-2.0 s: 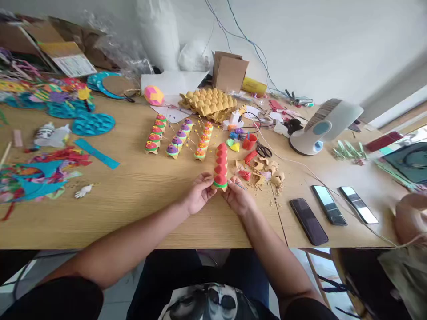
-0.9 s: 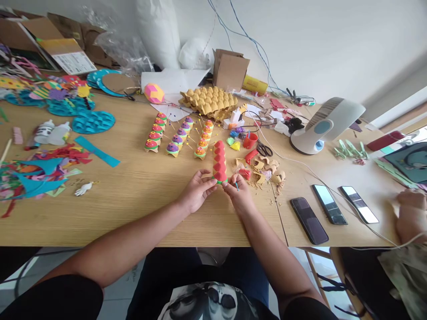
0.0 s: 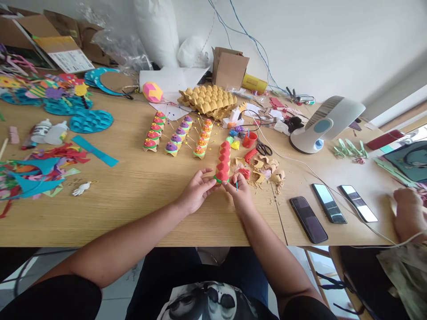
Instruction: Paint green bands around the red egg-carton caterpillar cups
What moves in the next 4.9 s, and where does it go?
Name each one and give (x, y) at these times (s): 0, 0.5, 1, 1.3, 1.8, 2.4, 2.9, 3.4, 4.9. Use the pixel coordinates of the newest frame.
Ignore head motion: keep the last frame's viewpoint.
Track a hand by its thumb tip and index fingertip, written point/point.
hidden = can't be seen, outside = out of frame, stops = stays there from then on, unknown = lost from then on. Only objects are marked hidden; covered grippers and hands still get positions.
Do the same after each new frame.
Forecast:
left hand: (217, 180)/(211, 171) (217, 183)/(211, 171) (216, 182)/(211, 172) (216, 182)/(211, 172) (216, 183)/(211, 173) (218, 184)/(212, 174) (215, 183)/(211, 176) (220, 181)/(219, 181) (221, 184)/(222, 185)
right hand: (223, 180)/(235, 183) (242, 171)/(235, 179) (229, 181)/(230, 181) (223, 182)/(229, 184) (222, 182)/(226, 187) (225, 182)/(228, 187) (229, 178)/(232, 184) (226, 181)/(230, 186) (224, 182)/(228, 187)

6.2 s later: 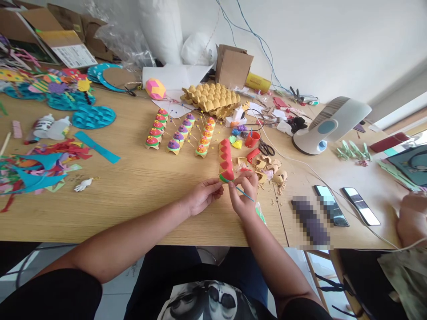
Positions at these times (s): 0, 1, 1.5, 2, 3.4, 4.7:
thin blue craft tool: (242, 193) hidden hidden (306, 289) (241, 189) (237, 194)

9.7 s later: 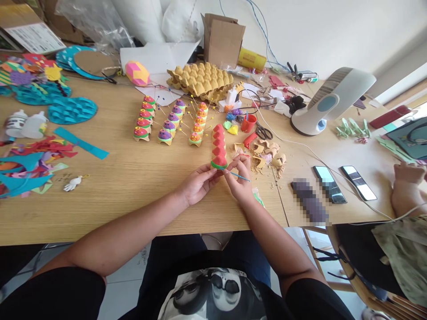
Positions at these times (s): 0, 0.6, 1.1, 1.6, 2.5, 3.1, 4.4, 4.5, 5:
thin blue craft tool: (238, 176) (237, 175) (237, 175) (239, 174) (240, 179) (244, 170) hidden hidden hidden
left hand: (218, 169)/(217, 166) (219, 170)/(218, 167) (219, 171)/(219, 168) (219, 171)/(218, 167) (219, 171)/(220, 167) (215, 165)/(219, 165) (212, 161)/(217, 164) stops
right hand: (224, 169)/(227, 171) (225, 169)/(228, 171) (225, 167)/(228, 171) (226, 168)/(229, 172) (226, 170)/(229, 174) (234, 163)/(237, 168) (224, 163)/(223, 166) stops

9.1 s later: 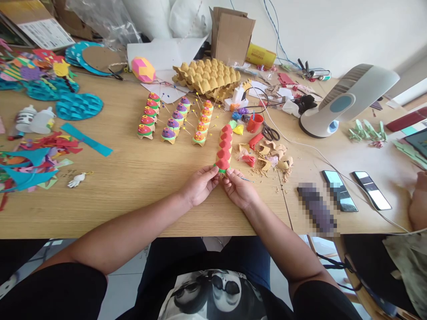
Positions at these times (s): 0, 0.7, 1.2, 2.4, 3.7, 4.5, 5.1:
left hand: (219, 166)/(220, 169) (222, 170)/(222, 175) (224, 174)/(225, 172) (218, 165)/(221, 170) (216, 164)/(220, 168) (218, 164)/(222, 171) (221, 169)/(223, 172)

